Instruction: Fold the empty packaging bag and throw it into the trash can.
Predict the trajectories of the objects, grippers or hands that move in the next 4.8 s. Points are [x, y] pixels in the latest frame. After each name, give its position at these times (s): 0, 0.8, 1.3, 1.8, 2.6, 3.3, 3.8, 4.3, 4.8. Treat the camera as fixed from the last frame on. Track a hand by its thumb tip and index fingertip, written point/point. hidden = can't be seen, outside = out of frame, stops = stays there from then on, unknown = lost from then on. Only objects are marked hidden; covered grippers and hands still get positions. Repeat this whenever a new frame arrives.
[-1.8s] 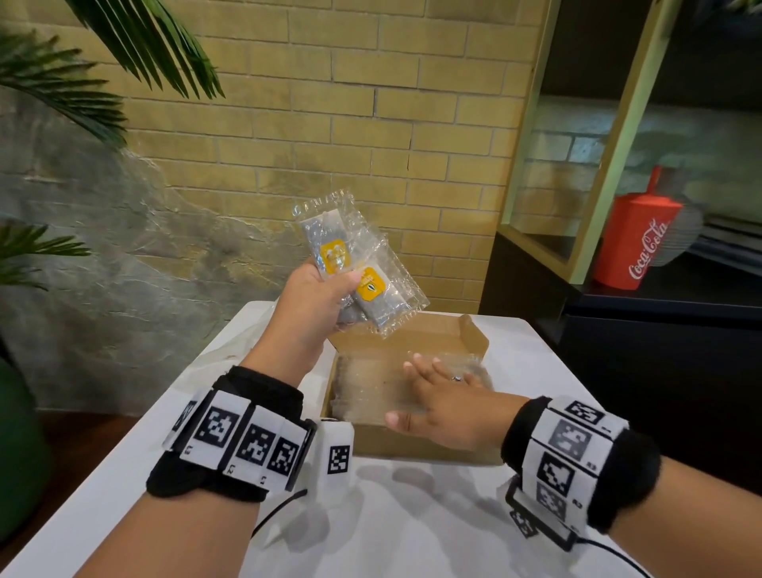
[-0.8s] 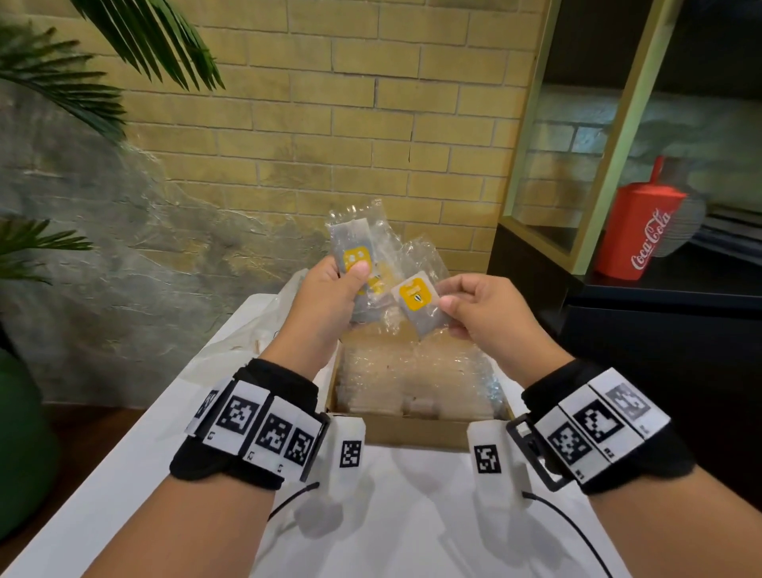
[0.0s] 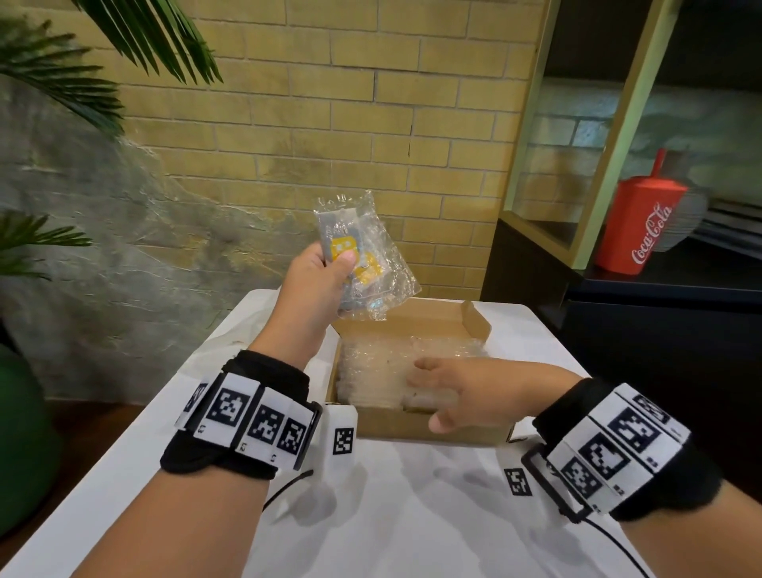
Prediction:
translucent plastic packaging bag: [236, 338] [236, 338] [236, 338] [236, 338] [236, 338] [236, 338] [236, 338] [236, 338] [310, 283]
bunch of clear sachets with yellow labels: [363, 257] [439, 284] [498, 257] [487, 261] [428, 293] [373, 260] [411, 303] [430, 337] hidden
single clear sachet with yellow label: hidden [396, 289] [411, 339] hidden hidden hidden hidden hidden hidden
left hand: [351, 248]/[362, 248] [405, 303]/[410, 281] [408, 342]/[424, 333] [389, 376]/[416, 385] [416, 303]/[421, 290] [355, 272]/[351, 237] [388, 308]/[387, 302] [395, 372]/[393, 377] [332, 309]/[317, 320]
right hand: [426, 416]/[402, 375] [449, 289]/[447, 294] [510, 260]/[520, 262] [500, 264]/[505, 264] [452, 292]/[438, 290] [433, 333]/[424, 307] [440, 306]/[455, 260] [451, 320]/[441, 322] [405, 406]/[394, 342]

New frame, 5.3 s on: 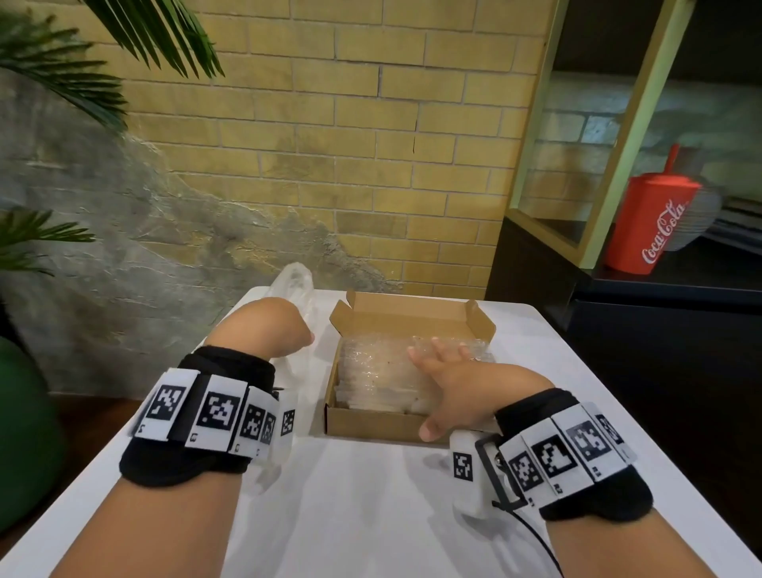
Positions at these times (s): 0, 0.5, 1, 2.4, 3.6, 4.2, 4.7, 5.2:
translucent plastic packaging bag: [293, 288] [319, 290] [327, 284] [313, 297] [446, 249] [431, 226] [428, 241] [428, 236]
left hand: [306, 330]/[286, 340] [319, 333]/[300, 311] [342, 371]/[350, 361] [306, 351]/[308, 343] [365, 268]/[369, 175] [419, 286]/[443, 233] [410, 279]/[426, 240] [416, 288]/[443, 265]
right hand: [426, 438]/[407, 348] [440, 425]/[412, 342] [498, 378]/[485, 369] [466, 416]/[458, 344] [517, 256]/[519, 244] [430, 269]/[421, 263] [415, 291]/[411, 282] [414, 293]/[416, 279]

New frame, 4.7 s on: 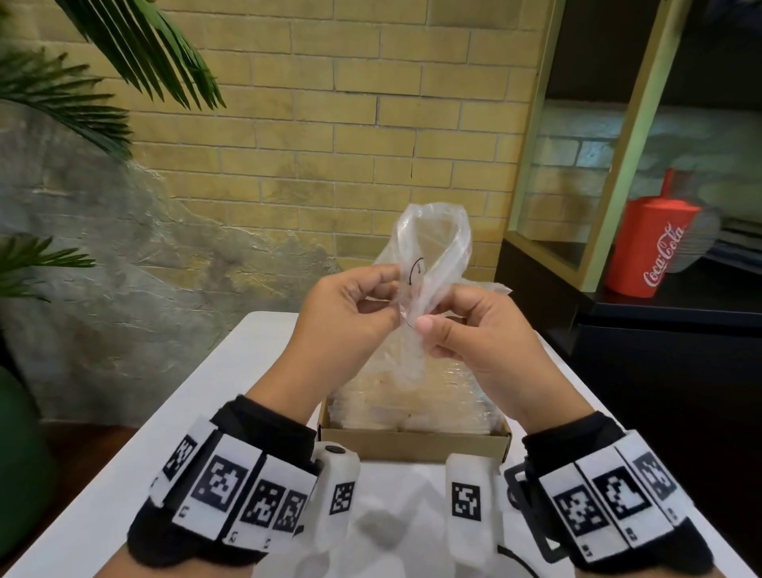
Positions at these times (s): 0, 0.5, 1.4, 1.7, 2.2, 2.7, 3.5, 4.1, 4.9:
translucent plastic packaging bag: [423, 272] [422, 266] [412, 300] [416, 323] [434, 297] [439, 306] [406, 305] [413, 279] [407, 323]
left hand: [406, 308]/[421, 269] [412, 318]/[439, 295] [260, 259]/[266, 259] [296, 286]/[295, 289] [343, 278]/[359, 289] [408, 322]/[419, 311] [267, 266]/[266, 273] [273, 292]/[296, 258] [295, 270]/[277, 220]
right hand: [411, 322]/[407, 313] [411, 323]/[413, 308] [563, 293]/[561, 292] [522, 284]/[530, 292] [519, 291]/[522, 316] [459, 318]/[457, 314] [571, 296]/[563, 297] [548, 306]/[555, 291] [494, 330]/[482, 324]

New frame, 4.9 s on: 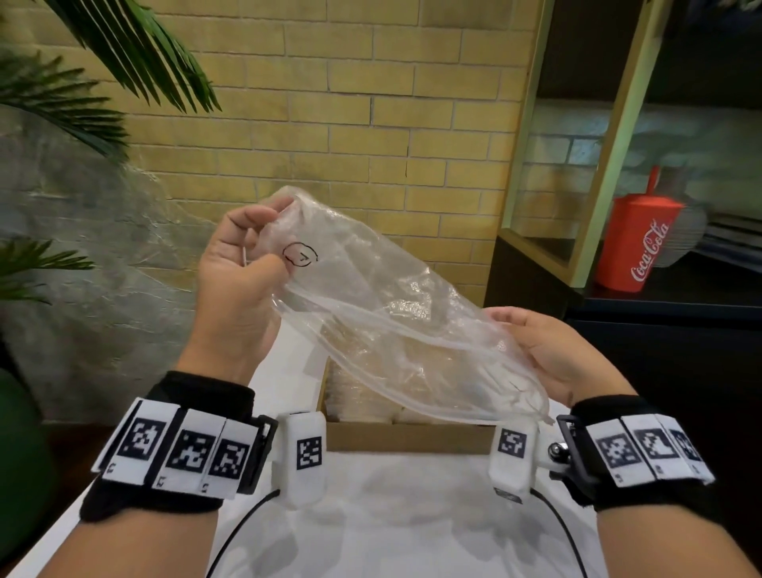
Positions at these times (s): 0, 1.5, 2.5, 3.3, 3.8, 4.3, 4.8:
translucent plastic packaging bag: [399, 319] [410, 329] [417, 319] [410, 316] [419, 327] [416, 340] [418, 344]
left hand: [290, 270]/[272, 223] [277, 292]/[277, 293] [275, 295]/[286, 295] [285, 294]/[286, 288] [283, 329]/[297, 323] [295, 339]/[309, 323] [277, 330]/[300, 327]
right hand: [483, 325]/[472, 320] [539, 306]/[553, 313] [542, 306]/[546, 309] [530, 334]/[525, 315] [549, 336]/[540, 330] [518, 356]/[515, 345] [549, 361]/[560, 365]

